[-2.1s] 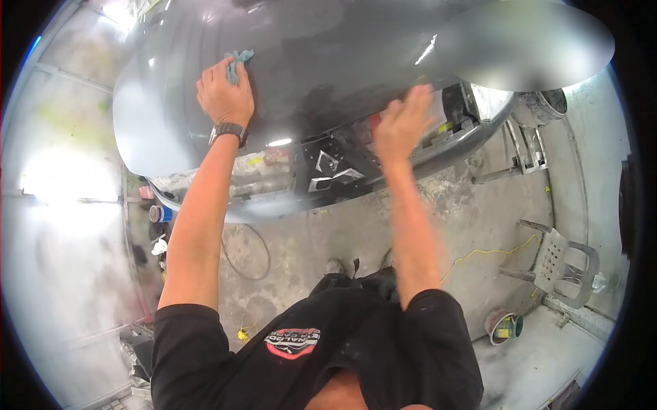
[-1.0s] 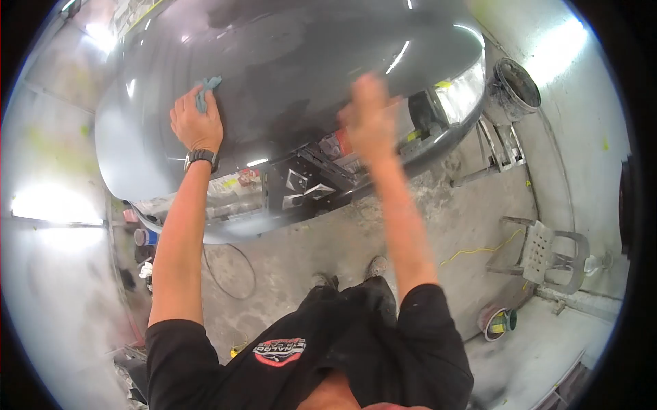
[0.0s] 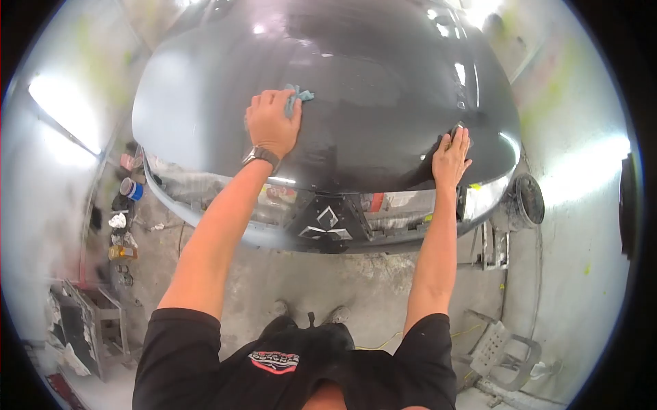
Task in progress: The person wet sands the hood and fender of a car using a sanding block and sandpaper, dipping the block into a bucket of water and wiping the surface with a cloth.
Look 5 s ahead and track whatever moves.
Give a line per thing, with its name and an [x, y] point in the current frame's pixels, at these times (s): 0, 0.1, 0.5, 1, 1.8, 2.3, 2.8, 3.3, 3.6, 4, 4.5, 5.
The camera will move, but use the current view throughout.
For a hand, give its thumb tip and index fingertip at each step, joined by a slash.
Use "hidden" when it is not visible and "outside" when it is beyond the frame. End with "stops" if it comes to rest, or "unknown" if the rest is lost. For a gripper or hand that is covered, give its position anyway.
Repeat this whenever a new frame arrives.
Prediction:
light blue cloth: [295, 98] [293, 99] [295, 96] [295, 97] [290, 97] [286, 97] [328, 45] [294, 59] stops
sanding block wrapped in sandpaper: [453, 135] [454, 135] [460, 132] [465, 132] [471, 132] [363, 46] [364, 47] [366, 49] [372, 48] [386, 59] [407, 76] [448, 116]
left hand: [297, 100]/[293, 91] [297, 102]/[293, 93] [294, 103]/[292, 90] [292, 103]/[294, 90] [292, 101]/[293, 87] [294, 96]/[287, 91] [381, 50]/[371, 44] [304, 59]/[291, 49] stops
right hand: [443, 137]/[459, 129] [396, 128]/[411, 113] [437, 123]/[450, 115] [410, 110]/[420, 99] [458, 130]/[468, 122] [353, 62]/[358, 46] [338, 80]/[337, 67] [361, 62]/[367, 45] [371, 61]/[383, 47] [423, 73]/[435, 62] [399, 97]/[407, 75] [446, 123]/[448, 106]

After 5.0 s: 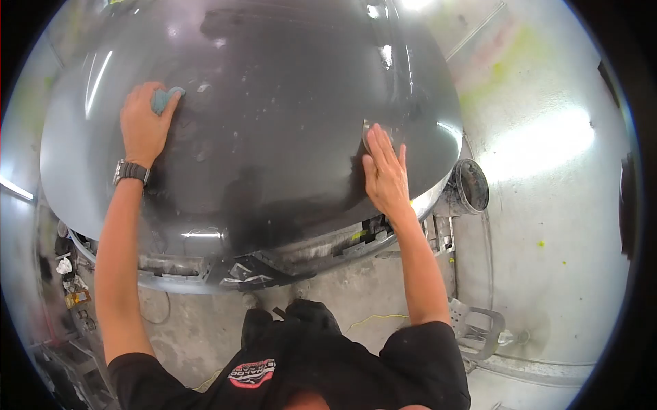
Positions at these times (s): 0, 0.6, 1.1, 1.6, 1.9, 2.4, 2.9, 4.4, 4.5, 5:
sanding block wrapped in sandpaper: [370, 136] [395, 104] [396, 99] [395, 84] [397, 107] [391, 86] [242, 40] [227, 44] [226, 40] [220, 46]
right hand: [366, 146]/[370, 122] [392, 114]/[394, 98] [393, 110]/[396, 93] [390, 96]/[393, 83] [391, 121]/[396, 102] [385, 99]/[392, 81] [218, 60]/[226, 43] [231, 59]/[230, 40] [224, 57]/[227, 37] [221, 63]/[219, 45]

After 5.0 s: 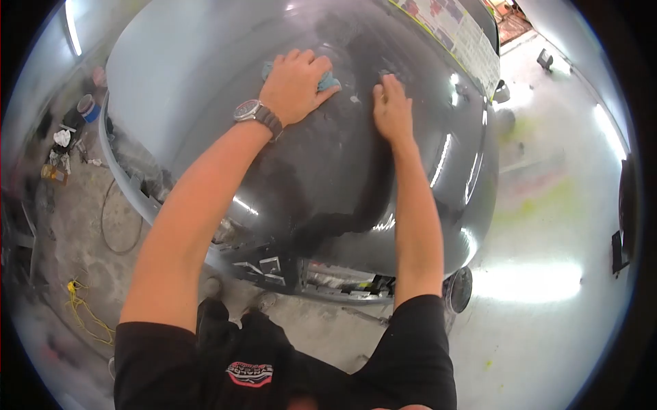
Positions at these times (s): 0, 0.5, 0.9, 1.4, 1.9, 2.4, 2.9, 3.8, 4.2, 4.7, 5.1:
sanding block wrapped in sandpaper: [386, 79] [384, 79] [376, 107] [394, 106] [403, 113] [421, 107] [412, 103] [388, 76] [323, 246] [317, 223] [330, 226]
right hand: [379, 93]/[383, 77] [371, 95]/[381, 78] [374, 128]/[379, 107] [390, 121]/[395, 104] [404, 124]/[404, 110] [418, 115]/[419, 104] [401, 112]/[407, 98] [386, 85]/[389, 74] [306, 258]/[317, 232] [307, 243]/[311, 219] [318, 235]/[333, 209]

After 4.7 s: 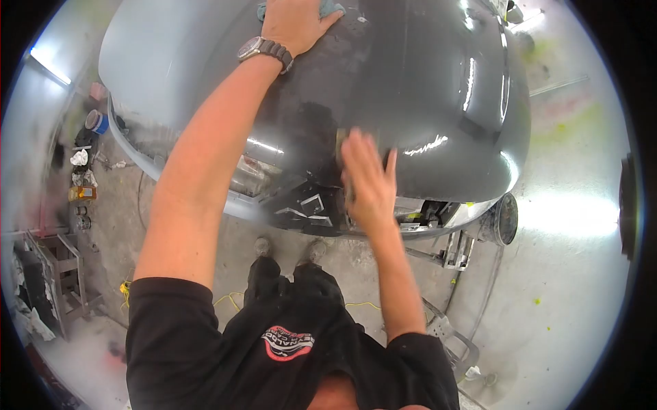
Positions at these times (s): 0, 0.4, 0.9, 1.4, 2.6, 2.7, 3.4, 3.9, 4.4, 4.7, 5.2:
sanding block wrapped in sandpaper: [352, 149] [366, 149] [354, 189] [369, 189] [405, 134] [451, 83] [469, 117] [493, 135] [483, 162] [458, 198] [467, 202]
right hand: [346, 173]/[344, 143] [356, 161]/[366, 130] [333, 204]/[345, 175] [355, 209]/[372, 187] [392, 166]/[410, 132] [439, 105]/[456, 82] [452, 134]/[474, 117] [478, 141]/[497, 134] [466, 168]/[487, 163] [433, 201]/[461, 196] [454, 199]/[472, 196]

